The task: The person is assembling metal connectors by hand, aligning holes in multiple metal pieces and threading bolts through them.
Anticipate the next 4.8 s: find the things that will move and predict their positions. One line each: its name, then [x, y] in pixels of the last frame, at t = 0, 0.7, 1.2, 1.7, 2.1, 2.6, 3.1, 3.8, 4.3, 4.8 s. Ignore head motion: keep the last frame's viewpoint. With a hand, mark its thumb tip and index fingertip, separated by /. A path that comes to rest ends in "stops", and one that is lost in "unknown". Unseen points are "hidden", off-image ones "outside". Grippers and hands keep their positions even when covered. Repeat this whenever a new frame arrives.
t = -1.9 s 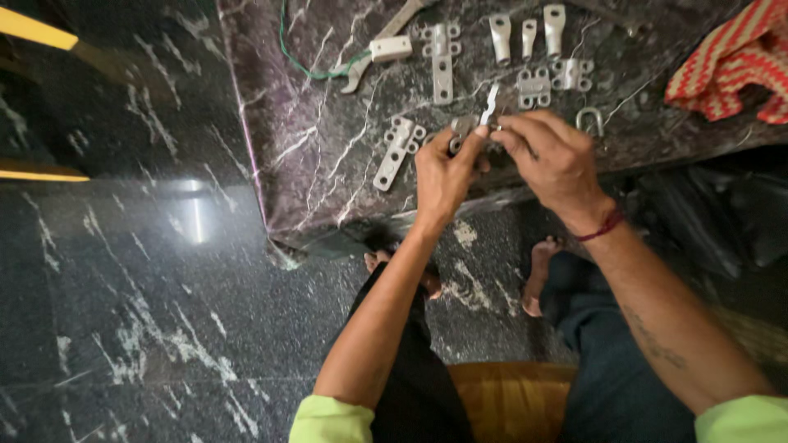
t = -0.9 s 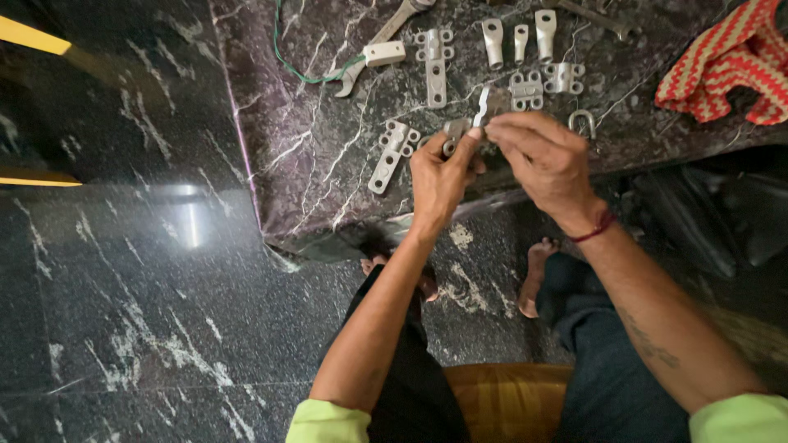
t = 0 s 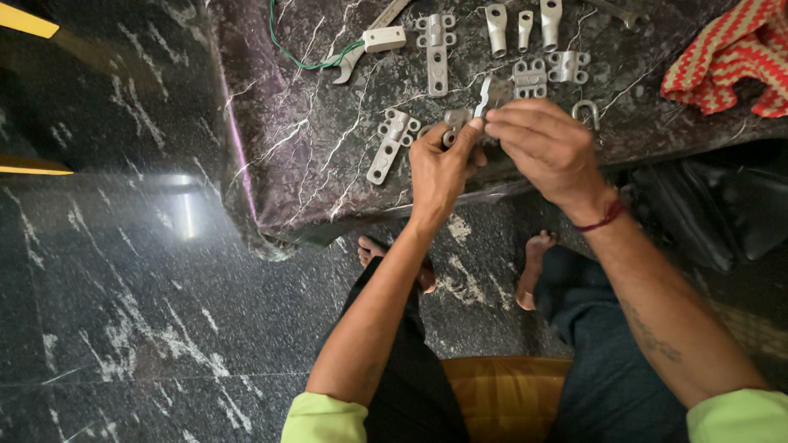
left hand: [476, 121]/[481, 137] [476, 123]/[485, 136] [480, 123]/[482, 127] [480, 124]/[482, 124] [479, 123]/[483, 130] [484, 125]/[492, 140] [480, 125]/[485, 129] [480, 127]/[470, 109] stops
right hand: [498, 137]/[494, 127] [500, 132]/[494, 120] [496, 127]/[486, 120] [499, 122]/[506, 104] [500, 127]/[500, 113] [508, 125]/[501, 118] [494, 128]/[506, 118] [505, 130]/[516, 124] [506, 127]/[515, 139] [509, 127]/[508, 116]

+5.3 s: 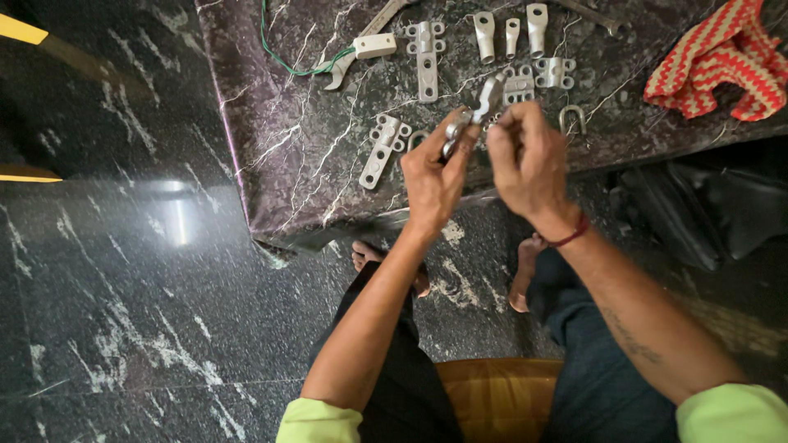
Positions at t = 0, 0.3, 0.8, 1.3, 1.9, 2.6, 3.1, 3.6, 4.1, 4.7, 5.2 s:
metal connector assembly: [473, 117] [473, 118] [475, 120] [476, 122] [477, 121] [475, 120] [475, 120] [476, 119] [487, 127] [480, 109] [485, 119]
left hand: [470, 133]/[461, 109] [470, 133]/[459, 108] [472, 135]/[466, 113] [473, 135]/[465, 111] [474, 136]/[466, 113] [470, 136]/[462, 111] [469, 137]/[461, 108] [470, 136]/[462, 110] [469, 147]/[477, 112] [459, 144]/[458, 104] [458, 152]/[466, 111]
right hand: [496, 130]/[504, 143] [501, 132]/[507, 145] [504, 129]/[504, 152] [500, 127]/[500, 145] [500, 124]/[498, 143] [495, 130]/[499, 142] [494, 129]/[499, 142] [490, 132]/[488, 150] [501, 121]/[512, 150] [488, 116]/[487, 130] [498, 129]/[491, 138]

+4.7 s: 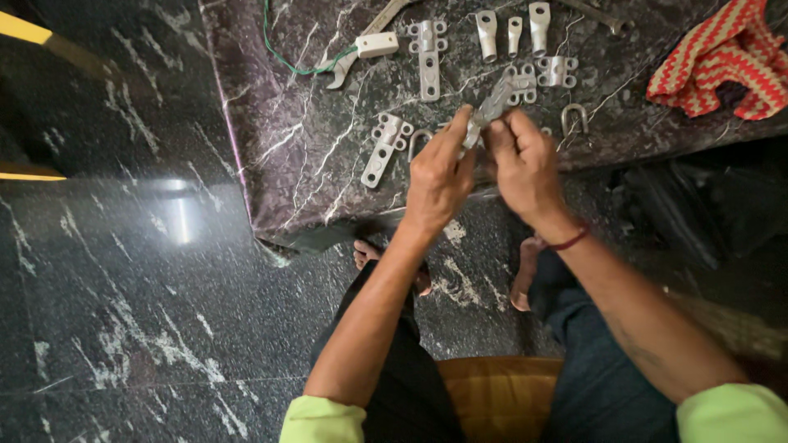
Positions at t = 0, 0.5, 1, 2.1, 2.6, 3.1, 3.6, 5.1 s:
metal connector assembly: [485, 114] [490, 124] [487, 119] [490, 126] [472, 114] [462, 121] [434, 114] [435, 116]
four-hole metal clamp plate: [521, 84] [521, 84] [521, 84] [521, 84] [521, 84] [521, 84] [521, 84] [496, 105]
left hand: [464, 149]/[463, 110] [463, 157]/[472, 117] [462, 153]/[468, 113] [461, 161]/[472, 119] [459, 147]/[445, 97] [478, 153]/[429, 104] [449, 134]/[420, 99] [468, 139]/[461, 127]
right hand: [493, 121]/[491, 136] [503, 135]/[496, 144] [498, 129]/[486, 128] [501, 136]/[504, 148] [481, 134]/[468, 126] [484, 130]/[472, 112] [531, 91]/[535, 68] [488, 112]/[501, 74]

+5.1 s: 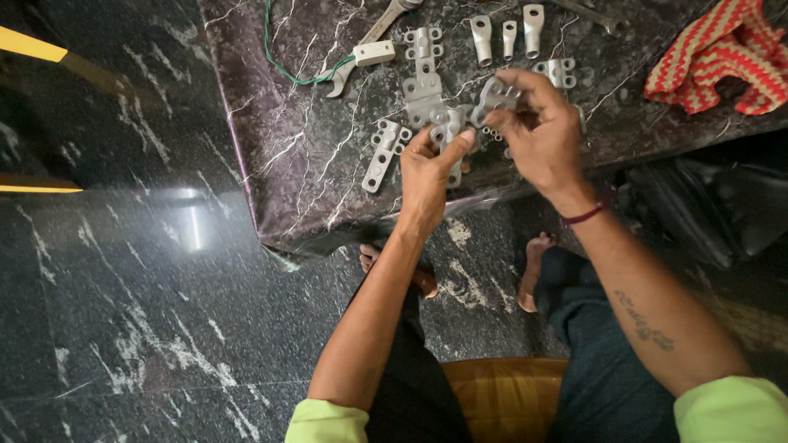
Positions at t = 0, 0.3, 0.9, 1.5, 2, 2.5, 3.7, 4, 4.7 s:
metal connector assembly: [436, 116] [434, 118] [431, 125] [421, 124] [399, 126] [371, 122] [392, 118] [400, 116] [414, 117]
four-hole metal clamp plate: [495, 102] [490, 103] [486, 103] [474, 108] [454, 102] [419, 91] [440, 95] [453, 96] [464, 98]
left hand: [469, 137]/[462, 126] [466, 136]/[462, 129] [465, 133]/[460, 132] [453, 130]/[450, 128] [434, 127]/[430, 126] [401, 116]/[399, 120] [421, 117]/[419, 121] [431, 120]/[428, 127] [446, 123]/[440, 128]
right hand: [487, 110]/[499, 71] [481, 115]/[494, 79] [483, 117]/[496, 76] [566, 73]/[554, 65] [528, 104]/[527, 95] [540, 106]/[533, 99] [475, 161]/[486, 161] [479, 159]/[484, 154] [486, 139]/[493, 136]

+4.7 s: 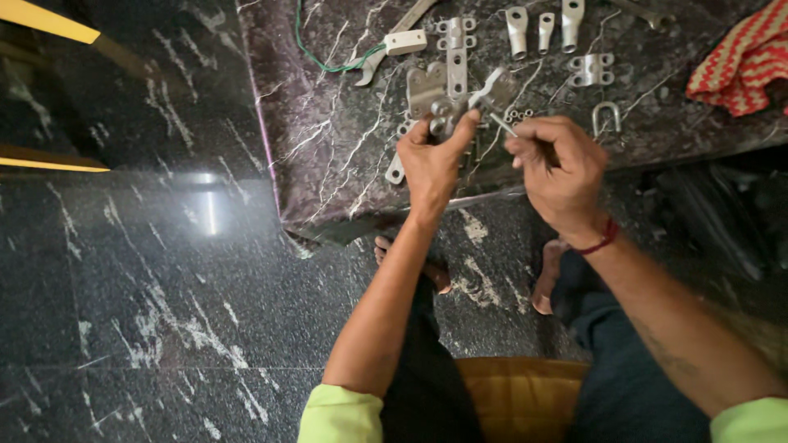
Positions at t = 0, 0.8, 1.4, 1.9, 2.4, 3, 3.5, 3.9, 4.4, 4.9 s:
metal connector assembly: [437, 108] [466, 116] [474, 119] [473, 123] [475, 124] [443, 129] [461, 129] [467, 130] [484, 131] [488, 132]
four-hole metal clamp plate: [491, 90] [511, 108] [526, 127] [523, 140] [518, 152] [437, 150] [443, 146] [450, 147] [468, 154] [476, 155]
steel bolt: [502, 124] [507, 126] hidden hidden [505, 149] [456, 135] [470, 139] [478, 141] [494, 146] [498, 147]
small metal washer: hidden hidden hidden hidden hidden hidden [531, 150] [537, 116] [512, 144] [513, 146]
left hand: [471, 116]/[464, 120] [489, 134]/[484, 136] [493, 148]/[491, 143] [501, 157]/[492, 139] [499, 156]/[491, 140] [422, 148]/[453, 133] [431, 148]/[468, 150] [439, 146]/[472, 153] [458, 144]/[494, 142] [465, 144]/[495, 150]
right hand: [513, 134]/[521, 131] [513, 124]/[517, 126] [511, 123]/[514, 116] [503, 141]/[510, 133] [537, 124]/[522, 124] [549, 117]/[553, 108] [533, 146]/[546, 136] [542, 119]/[541, 118] [520, 141]/[517, 134] [522, 141]/[514, 139]

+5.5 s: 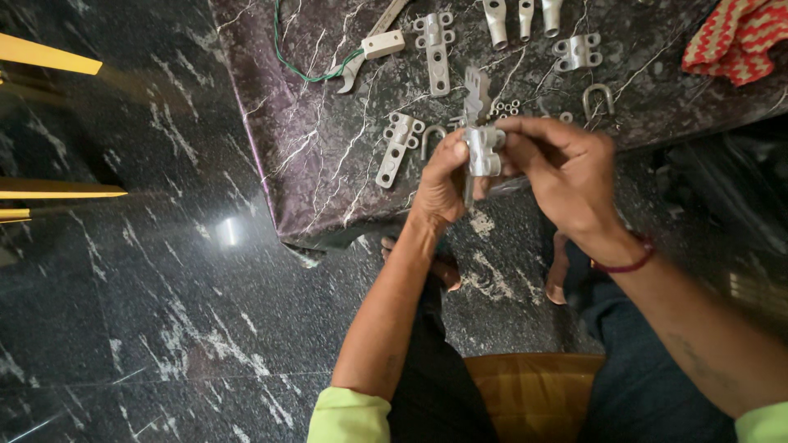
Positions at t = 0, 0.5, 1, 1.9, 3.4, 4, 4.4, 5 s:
metal connector assembly: [473, 123] [468, 124] [459, 125] [452, 128] [456, 139] stops
four-hole metal clamp plate: [484, 151] [517, 151] [518, 141] [504, 134] [464, 160] [483, 149] [499, 155] [465, 166]
left hand: [461, 146]/[498, 138] [486, 150]/[493, 135] [488, 148]/[491, 140] [487, 149]/[481, 145] [448, 170]/[474, 147] [461, 164]/[484, 145] [478, 168]/[497, 156] [450, 172]/[479, 152]
right hand: [509, 141]/[499, 127] [515, 153]/[517, 131] [519, 172]/[498, 138] [537, 133]/[517, 127] [505, 156]/[496, 144] [508, 145]/[501, 134] [513, 133]/[504, 145] [508, 152]/[500, 151]

